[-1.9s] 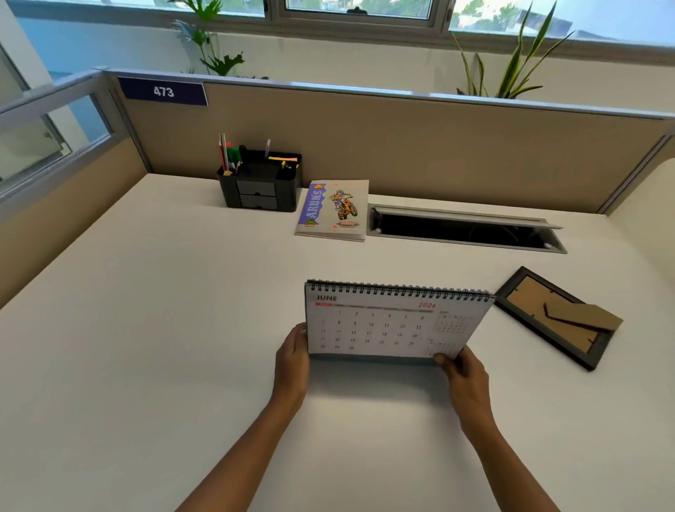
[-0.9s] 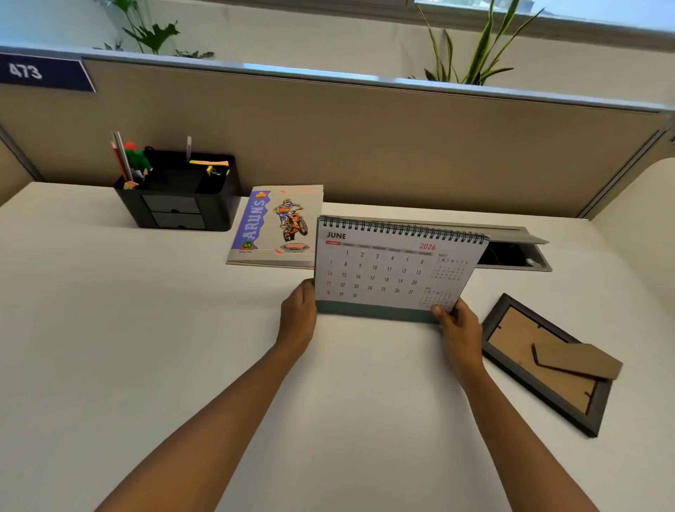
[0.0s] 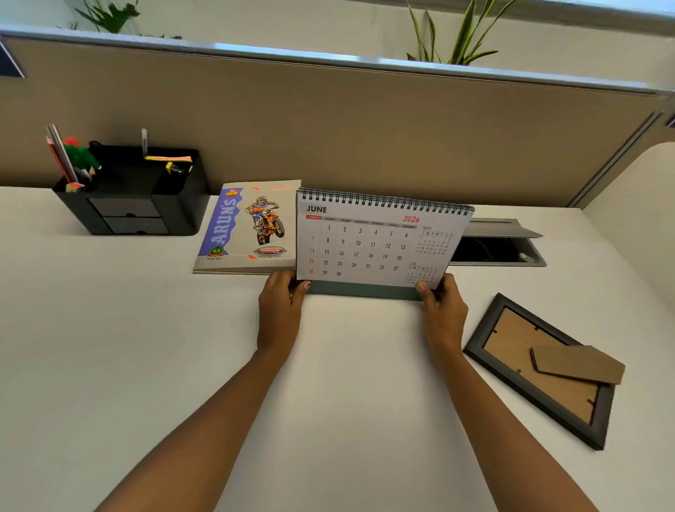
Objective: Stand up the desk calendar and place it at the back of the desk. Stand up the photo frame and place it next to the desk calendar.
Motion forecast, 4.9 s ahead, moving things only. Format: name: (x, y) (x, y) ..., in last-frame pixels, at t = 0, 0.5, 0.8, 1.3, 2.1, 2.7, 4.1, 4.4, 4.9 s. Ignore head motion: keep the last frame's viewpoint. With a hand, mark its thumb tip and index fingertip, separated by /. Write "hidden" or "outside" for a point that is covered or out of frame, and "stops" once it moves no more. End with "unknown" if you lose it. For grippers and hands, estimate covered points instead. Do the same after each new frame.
left hand: (305, 280)/(299, 279) (302, 280)/(297, 276) (300, 280)/(296, 274) (298, 279)/(295, 274) (303, 281)/(301, 278) (298, 288)/(289, 276) outside/(385, 508) outside/(412, 507) outside/(441, 471)
right hand: (420, 284)/(426, 278) (425, 285)/(436, 279) (426, 285)/(434, 279) (426, 286)/(431, 280) (438, 289)/(444, 284) (449, 311)/(469, 292) (544, 500)/(543, 488) (590, 409)/(599, 384) (563, 439)/(569, 340)

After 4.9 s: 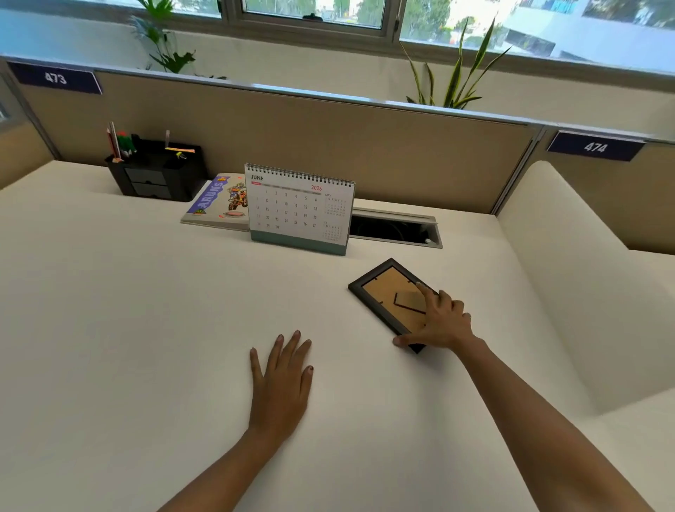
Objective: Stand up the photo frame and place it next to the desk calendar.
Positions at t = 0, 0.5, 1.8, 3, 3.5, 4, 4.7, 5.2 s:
dark photo frame with flower picture: (402, 303) (387, 309) (326, 334) (324, 333) (327, 332) (330, 333) (354, 317) (391, 256)
left hand: (305, 364)/(305, 349) (298, 365)/(307, 345) (300, 317)/(293, 305) (301, 329)/(296, 310) (311, 333)/(301, 308) (314, 337)/(307, 319) (282, 312)/(300, 301) (328, 313)/(325, 290)
right hand: (394, 341)/(421, 283) (372, 334)/(411, 300) (340, 344)/(344, 335) (337, 344)/(337, 331) (333, 344)/(337, 329) (336, 348)/(339, 333) (357, 334)/(357, 323) (393, 268)/(393, 263)

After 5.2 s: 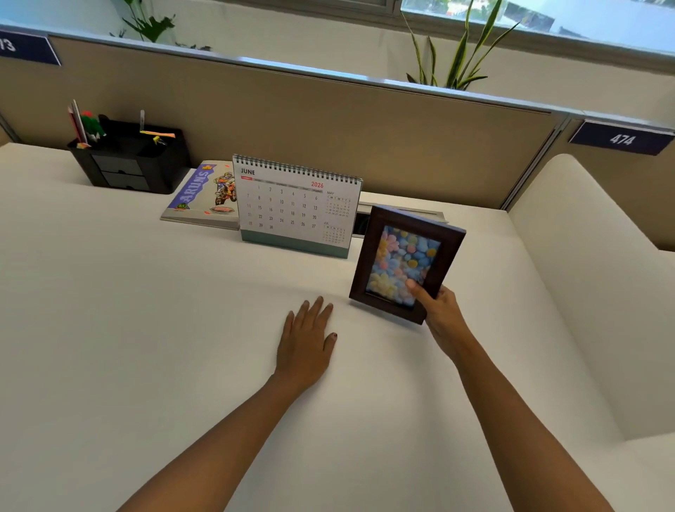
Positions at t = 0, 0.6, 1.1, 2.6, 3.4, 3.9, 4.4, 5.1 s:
dark photo frame with flower picture: (403, 265) (395, 235) (396, 226) stops
left hand: (332, 329)/(328, 302) (335, 324)/(331, 297) (333, 325)/(330, 297) (374, 298)/(367, 269) (319, 261)/(305, 240) (255, 236)/(241, 226) (261, 240)/(243, 228) (261, 248)/(238, 228)
right hand: (406, 281)/(404, 274) (400, 250)/(399, 242) (400, 240)/(400, 231) (408, 255)/(412, 243) (405, 262)/(414, 250) (405, 262)/(412, 250) (407, 261)/(417, 249) (409, 265)/(423, 249)

